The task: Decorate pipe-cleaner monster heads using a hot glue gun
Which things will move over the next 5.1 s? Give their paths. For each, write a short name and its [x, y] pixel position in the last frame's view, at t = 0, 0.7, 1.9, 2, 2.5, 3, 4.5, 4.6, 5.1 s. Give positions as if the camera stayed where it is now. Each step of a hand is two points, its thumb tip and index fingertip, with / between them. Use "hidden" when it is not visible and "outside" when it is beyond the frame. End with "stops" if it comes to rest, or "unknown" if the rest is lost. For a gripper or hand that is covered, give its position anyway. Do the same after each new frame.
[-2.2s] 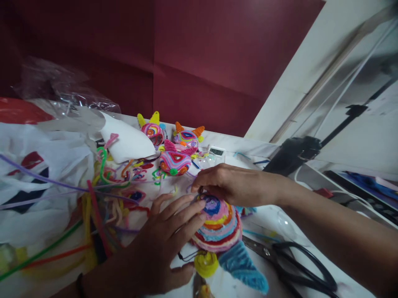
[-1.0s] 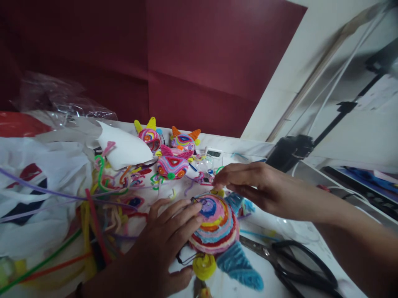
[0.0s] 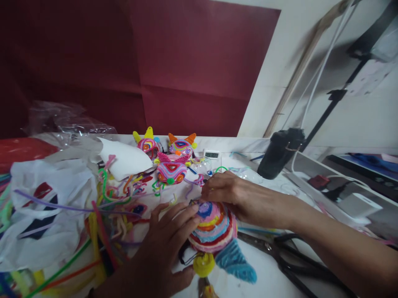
striped pipe-cleaner monster head with blue horns: [212, 227] [212, 225] [210, 226] [210, 226] [210, 224] [210, 224] [209, 222] [209, 222] [205, 215]
left hand: [179, 258]/[199, 224] [179, 257]/[199, 223] [185, 255]/[198, 223] [184, 256]/[197, 223] [192, 248]/[197, 220] [195, 248]/[197, 218] [192, 246]/[195, 216] [191, 246]/[196, 216] [191, 241]/[183, 206]
right hand: [216, 204]/[207, 211] [237, 187]/[219, 192] [237, 235]/[226, 219] [236, 234]/[226, 221] [236, 234]/[226, 221] [237, 232]/[227, 218] [233, 241]/[220, 230] [232, 239]/[219, 228] [237, 227]/[227, 224]

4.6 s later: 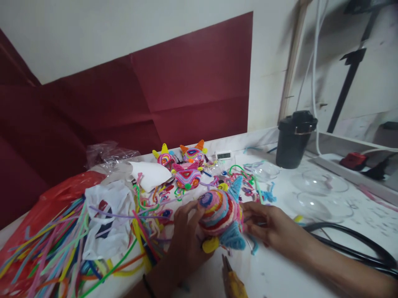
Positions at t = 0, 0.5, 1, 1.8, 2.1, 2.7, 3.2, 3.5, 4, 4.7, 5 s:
striped pipe-cleaner monster head with blue horns: [221, 215] [214, 208] [203, 196] [177, 171] [171, 170] [166, 169] [159, 165] [157, 166] [183, 183] [208, 214] [209, 211]
left hand: [209, 236]/[205, 210] [206, 231]/[193, 202] [200, 216]/[182, 189] [170, 192]/[156, 168] [160, 188]/[149, 173] [157, 185]/[149, 177] [161, 181]/[147, 171] [159, 180]/[148, 170] [189, 202]/[167, 187] [212, 253]/[190, 207] [199, 250]/[190, 209]
right hand: [244, 228]/[233, 220] [242, 216]/[235, 215] [235, 200]/[228, 198] [197, 165]/[205, 170] [195, 162]/[198, 170] [190, 162]/[190, 167] [182, 159]/[182, 163] [180, 158]/[180, 161] [205, 182]/[200, 179] [217, 214]/[220, 208] [222, 215]/[223, 206]

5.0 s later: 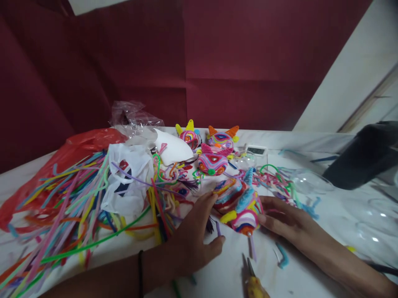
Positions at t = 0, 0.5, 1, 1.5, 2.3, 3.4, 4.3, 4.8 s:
left hand: [218, 239]/[219, 196] [216, 242]/[224, 203] [189, 190]/[191, 186] [190, 194]/[189, 198] [218, 179]/[221, 185] [221, 183]/[225, 191] [220, 187]/[224, 191] [219, 185]/[226, 184]
right hand: [256, 214]/[250, 203] [252, 221]/[252, 197] [254, 225]/[254, 202] [256, 229]/[255, 199] [252, 221]/[253, 200] [252, 221]/[252, 199] [253, 223]/[254, 197] [253, 225]/[252, 196]

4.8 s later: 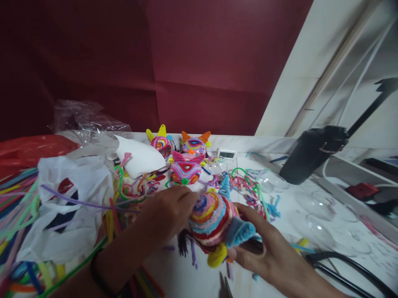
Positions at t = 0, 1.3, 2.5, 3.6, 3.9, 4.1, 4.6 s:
left hand: [191, 201]/[200, 199] [190, 201]/[198, 201] [191, 200]/[197, 200] [192, 203]/[199, 206] [194, 204]/[199, 206] [193, 206]/[199, 208] [193, 209]/[200, 209]

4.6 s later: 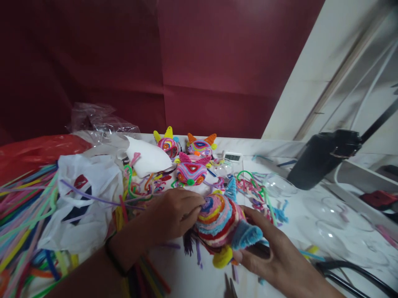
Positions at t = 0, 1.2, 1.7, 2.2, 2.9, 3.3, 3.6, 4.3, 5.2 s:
left hand: [200, 208]/[206, 208] [198, 209]/[209, 203] [200, 207]/[211, 202] [197, 209]/[207, 201] [194, 215]/[204, 197] [193, 217]/[206, 199] [191, 213]/[201, 199] [194, 211]/[202, 197] [191, 211]/[200, 195]
right hand: [233, 245]/[234, 211] [233, 245]/[231, 210] [234, 245]/[231, 211] [235, 243]/[231, 214] [234, 245]/[231, 216] [234, 244]/[231, 215] [235, 247]/[231, 213] [232, 255]/[235, 216] [234, 248]/[232, 210]

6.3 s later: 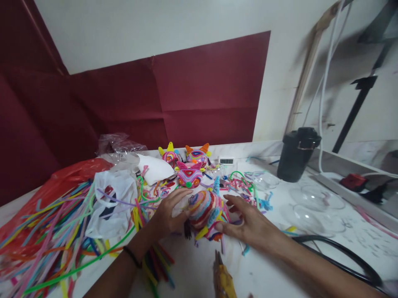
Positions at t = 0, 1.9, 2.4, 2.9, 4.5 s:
yellow hot glue gun: [225, 281] [225, 281] [225, 281] [225, 281] [255, 192]
left hand: [190, 211]/[193, 193] [183, 212]/[194, 195] [184, 212]/[194, 197] [181, 221]/[189, 195] [203, 237]/[192, 197]

